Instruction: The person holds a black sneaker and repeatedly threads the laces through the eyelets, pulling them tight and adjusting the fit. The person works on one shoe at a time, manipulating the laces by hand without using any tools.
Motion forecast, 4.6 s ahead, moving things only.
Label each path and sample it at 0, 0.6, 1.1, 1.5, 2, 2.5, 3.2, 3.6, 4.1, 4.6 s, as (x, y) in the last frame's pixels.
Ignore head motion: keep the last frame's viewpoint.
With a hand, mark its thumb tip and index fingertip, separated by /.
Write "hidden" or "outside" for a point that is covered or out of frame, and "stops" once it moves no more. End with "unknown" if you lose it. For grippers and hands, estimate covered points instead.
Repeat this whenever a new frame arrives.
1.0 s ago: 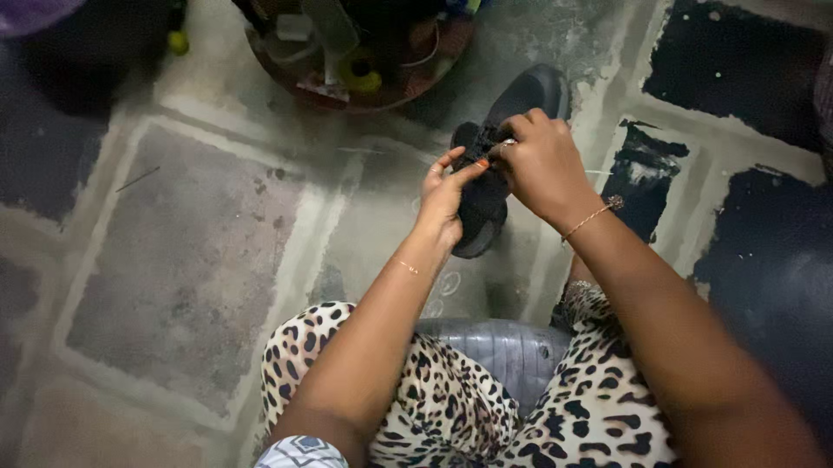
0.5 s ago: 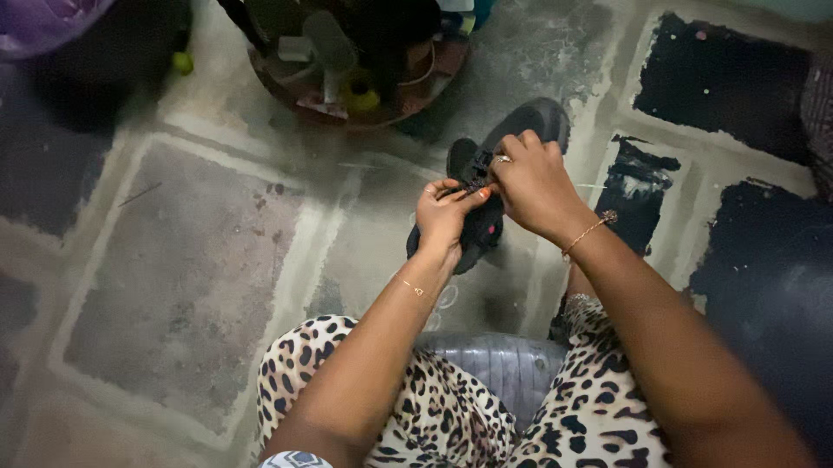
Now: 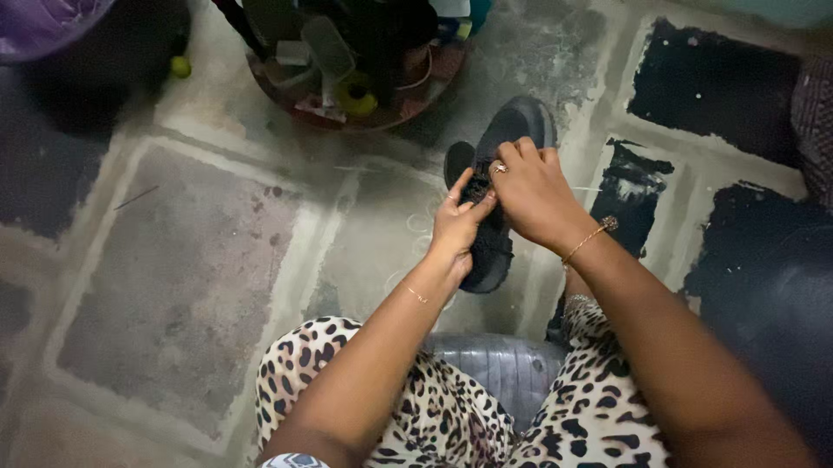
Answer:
black lace-up sneaker: (497, 182) (479, 178) (476, 174) stops
left hand: (493, 198)/(472, 171) (473, 185)/(458, 167) (474, 181)/(457, 164) (475, 185)/(459, 167) (479, 189)/(462, 169) (474, 185)/(454, 162) (459, 181)/(456, 160) (451, 180)/(458, 162) (448, 179)/(459, 164) (447, 172)/(461, 163)
right hand: (503, 196)/(495, 173) (481, 197)/(483, 179) (489, 193)/(487, 184) (485, 200)/(490, 179) (495, 205)/(490, 188) (487, 192)/(488, 185) (480, 199)/(490, 186) (496, 204)/(496, 195) (473, 216)/(497, 191) (474, 205)/(498, 195)

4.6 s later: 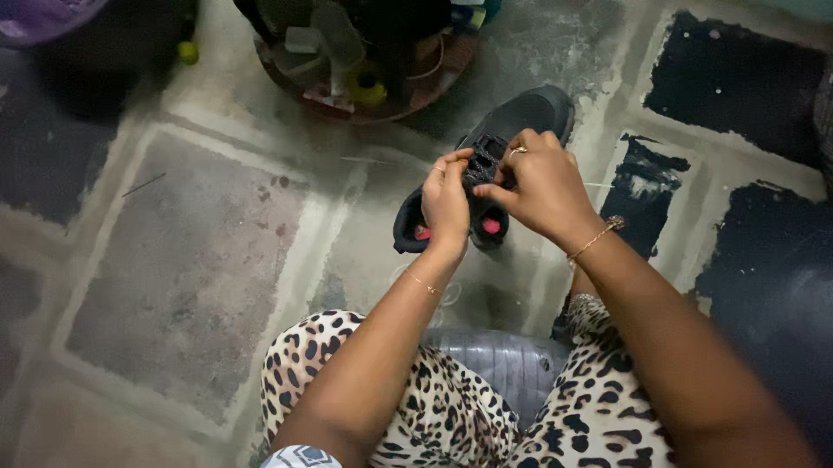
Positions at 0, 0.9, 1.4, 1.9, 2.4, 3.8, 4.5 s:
left hand: (456, 162)/(471, 153) (463, 164)/(474, 156) (459, 156)/(476, 154) (490, 172)/(469, 148) (461, 162)/(468, 145) (458, 157)/(465, 143) (439, 150)/(449, 141)
right hand: (483, 196)/(508, 187) (481, 209)/(508, 182) (499, 188)/(508, 183) (518, 230)/(521, 219) (495, 181)/(502, 156) (495, 185)/(506, 165) (505, 261)/(504, 252)

